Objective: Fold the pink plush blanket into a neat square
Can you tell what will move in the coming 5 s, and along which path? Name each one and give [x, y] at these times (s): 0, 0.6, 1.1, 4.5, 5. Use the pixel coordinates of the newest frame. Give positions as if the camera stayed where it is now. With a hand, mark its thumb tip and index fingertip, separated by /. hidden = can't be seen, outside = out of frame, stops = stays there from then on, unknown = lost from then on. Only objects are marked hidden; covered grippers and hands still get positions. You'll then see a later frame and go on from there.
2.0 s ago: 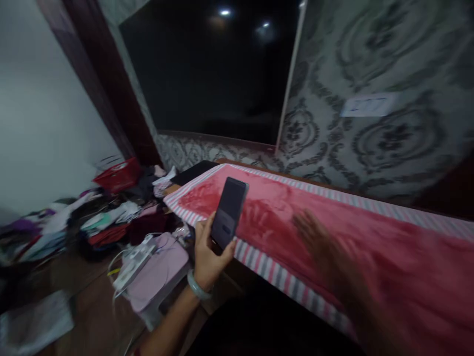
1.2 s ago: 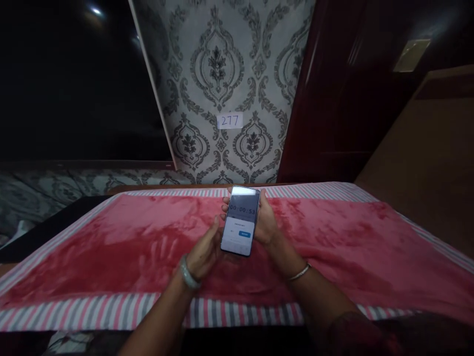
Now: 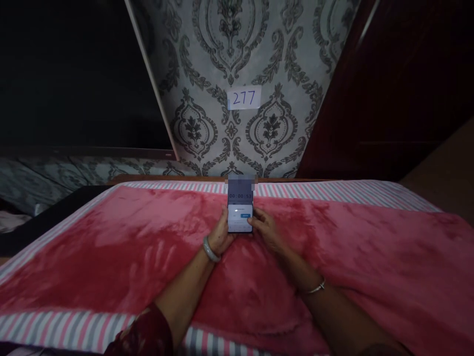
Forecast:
pink plush blanket: [241, 255] [241, 255] [241, 255] [239, 239] [258, 238]
left hand: [225, 205]/[250, 207] [225, 205]/[248, 207] [225, 204]/[248, 207] [241, 221]/[237, 208] [275, 218]/[272, 204]
right hand: [248, 219]/[243, 209] [247, 219]/[242, 211] [246, 218]/[241, 211] outside outside

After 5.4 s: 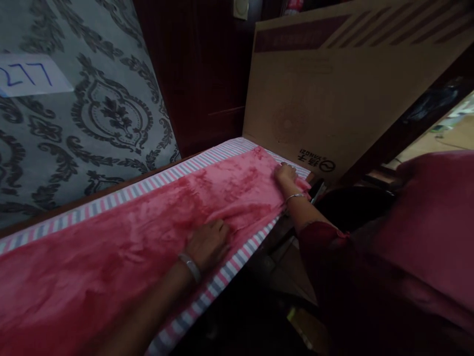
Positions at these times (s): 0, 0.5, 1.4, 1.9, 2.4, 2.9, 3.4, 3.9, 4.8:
pink plush blanket: [159, 242] [157, 242] [139, 241] [145, 240] [150, 238] [156, 237] [156, 233] [156, 231] [158, 235]
left hand: [229, 244]/[226, 241] [232, 246]/[231, 246] [220, 230]/[221, 229] [194, 241]/[191, 219] [200, 251]/[202, 227] [196, 250]/[208, 233] [196, 248]/[207, 231] [195, 248]/[206, 231] [199, 255]/[213, 243]
right hand: [279, 169]/[280, 167] [289, 176]/[290, 176] [289, 178]/[295, 180] unknown

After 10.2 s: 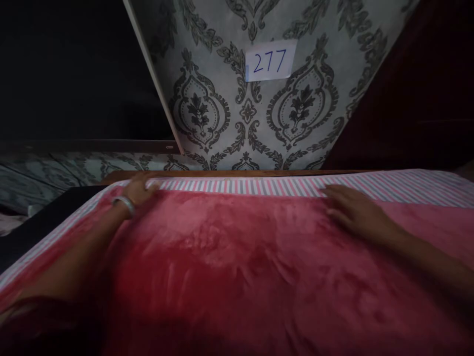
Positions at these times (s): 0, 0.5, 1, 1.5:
left hand: [160, 181]/[154, 176] [207, 204]/[205, 188] [186, 226]/[179, 209] [225, 219]/[217, 198]
right hand: [326, 209]/[319, 192] [332, 217]/[328, 197] [395, 238]/[379, 209] [387, 234]/[377, 213]

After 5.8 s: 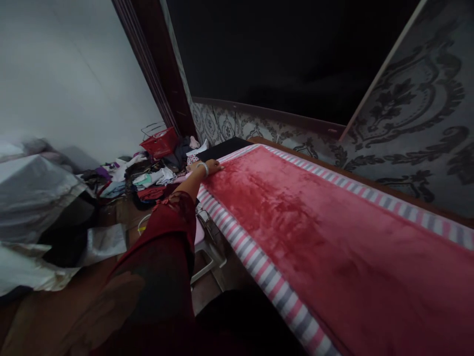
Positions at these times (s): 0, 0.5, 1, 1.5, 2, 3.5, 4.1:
pink plush blanket: [385, 272] [427, 316] outside outside [452, 325] outside outside

